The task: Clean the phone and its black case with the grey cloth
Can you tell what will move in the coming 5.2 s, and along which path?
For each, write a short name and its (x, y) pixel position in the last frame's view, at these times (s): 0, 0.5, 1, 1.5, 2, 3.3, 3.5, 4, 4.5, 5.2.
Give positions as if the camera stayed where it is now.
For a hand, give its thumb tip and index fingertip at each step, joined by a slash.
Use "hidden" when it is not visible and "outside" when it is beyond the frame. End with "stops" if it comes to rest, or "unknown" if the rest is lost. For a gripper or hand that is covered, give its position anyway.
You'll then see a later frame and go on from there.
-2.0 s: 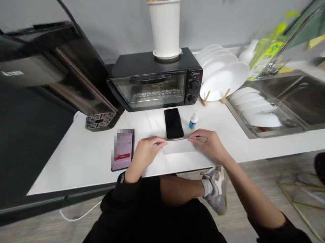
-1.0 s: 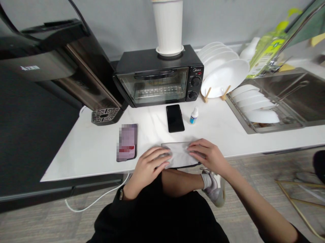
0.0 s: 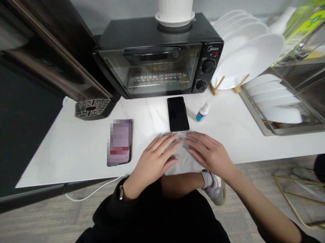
grey cloth: (183, 155) (189, 153) (185, 154) stops
small white and blue spray bottle: (203, 112) (203, 112) (192, 185) (274, 198) (253, 196) (194, 145) (199, 145) (205, 144) (199, 143) (202, 143)
left hand: (177, 161)/(180, 144) (192, 171)/(199, 148) (184, 184)/(184, 170) (161, 204)/(154, 209) (166, 141)/(158, 154) stops
right hand: (191, 151)/(183, 141) (206, 131)/(206, 122) (192, 189)/(187, 181) (253, 200)/(249, 192) (255, 179)/(232, 167) (195, 148)/(187, 141) (197, 148)/(189, 143) (198, 148)/(202, 148) (189, 143)/(199, 147) (193, 143)/(203, 148)

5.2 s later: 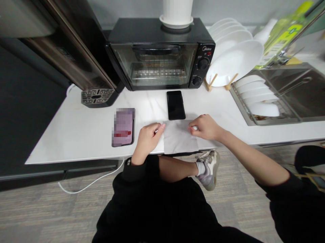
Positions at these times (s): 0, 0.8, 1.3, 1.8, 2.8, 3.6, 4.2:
small white and blue spray bottle: (195, 128) (197, 140) (206, 159) (213, 94) (216, 95) stops
black smartphone: (176, 105) (176, 105) (176, 105) (177, 104) (179, 101) (182, 103) (177, 94)
left hand: (164, 125)/(157, 136) (179, 144)/(170, 149) (201, 161)/(192, 155) (184, 108)/(167, 104) (174, 112)/(170, 96) (175, 112)/(172, 97) (173, 108)/(167, 92)
right hand: (188, 129)/(196, 134) (189, 149)/(193, 138) (197, 159)/(205, 163) (207, 93)/(207, 89) (189, 86)/(183, 94) (192, 85)/(189, 94) (192, 83)/(185, 90)

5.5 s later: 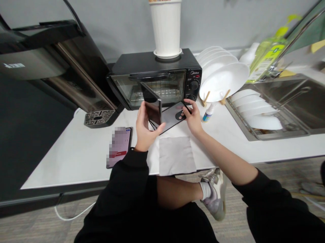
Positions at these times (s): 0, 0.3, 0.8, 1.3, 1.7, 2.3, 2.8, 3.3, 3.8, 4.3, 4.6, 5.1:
grey cloth: (177, 155) (177, 155) (177, 155) (177, 155) (177, 155) (196, 146) (186, 136) (181, 149) (170, 152) (185, 141) (171, 153) (169, 147)
black smartphone: (152, 105) (147, 103) (171, 121) (169, 123) (172, 124) stops
black translucent phone case: (173, 117) (185, 128) (191, 133) (182, 133) (172, 133) (164, 150) (176, 148) (182, 150) (184, 149) (179, 149) (183, 148) (182, 146)
left hand: (166, 123)/(148, 99) (155, 116)/(147, 98) (171, 130)/(170, 115) (172, 130)/(174, 117) (176, 149)/(162, 124) (162, 162)/(152, 140) (172, 161)/(165, 135) (174, 164)/(169, 137) (172, 163)/(167, 136) (173, 161)/(167, 135) (170, 163)/(164, 135) (167, 161)/(163, 136)
right hand: (182, 107)/(184, 101) (185, 107)/(186, 106) (184, 110)/(184, 108) (181, 113)/(179, 109) (181, 115)/(180, 111) (211, 139)/(210, 137) (189, 150)/(184, 141) (182, 166)/(177, 155) (165, 174)/(165, 159) (171, 155)/(180, 140) (172, 170)/(168, 160) (158, 168)/(164, 151)

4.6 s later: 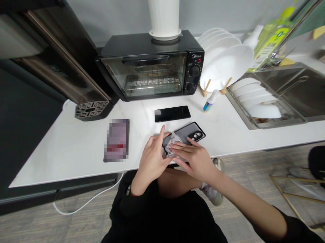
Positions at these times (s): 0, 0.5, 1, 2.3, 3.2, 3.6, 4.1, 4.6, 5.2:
grey cloth: (173, 143) (170, 137) (186, 131) (189, 129) (182, 131) (181, 138) (169, 144) stops
right hand: (173, 160)/(168, 151) (158, 160)/(164, 142) (183, 143)/(188, 129) (190, 140)/(190, 130) (175, 144)/(183, 129) (182, 152)/(181, 140) (163, 168)/(164, 150) (160, 164)/(164, 147) (161, 165)/(163, 149)

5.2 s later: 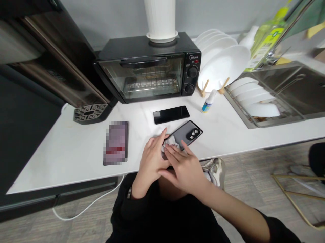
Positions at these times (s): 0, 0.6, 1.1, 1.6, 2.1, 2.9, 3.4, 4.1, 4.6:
grey cloth: (170, 144) (169, 142) (179, 135) (188, 131) (193, 131) (191, 130) (192, 130) (189, 132) (191, 133)
left hand: (170, 154)/(167, 129) (171, 155)/(167, 129) (174, 155)/(169, 129) (176, 157)/(171, 129) stops
right hand: (161, 167)/(163, 151) (160, 166)/(162, 149) (169, 153)/(172, 140) (184, 143)/(186, 131) (194, 142)/(191, 136) (186, 143)/(186, 131) (190, 146)/(189, 134) (186, 144)/(188, 130) (190, 146)/(188, 135)

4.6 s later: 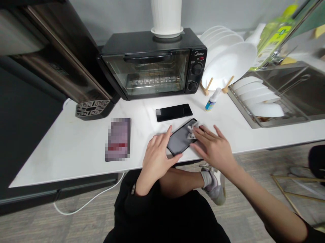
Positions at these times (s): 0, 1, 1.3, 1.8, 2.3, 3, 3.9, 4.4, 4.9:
grey cloth: (193, 131) (174, 144) (192, 127) (185, 137) (177, 144) (181, 142) (183, 133) (194, 129) (194, 132)
right hand: (192, 144)/(191, 133) (163, 177)/(167, 154) (187, 138)/(189, 126) (186, 150)/(184, 138) (174, 166)/(173, 150) (182, 153)/(181, 142) (173, 151)/(176, 137) (191, 139)/(191, 129) (194, 145)/(191, 134)

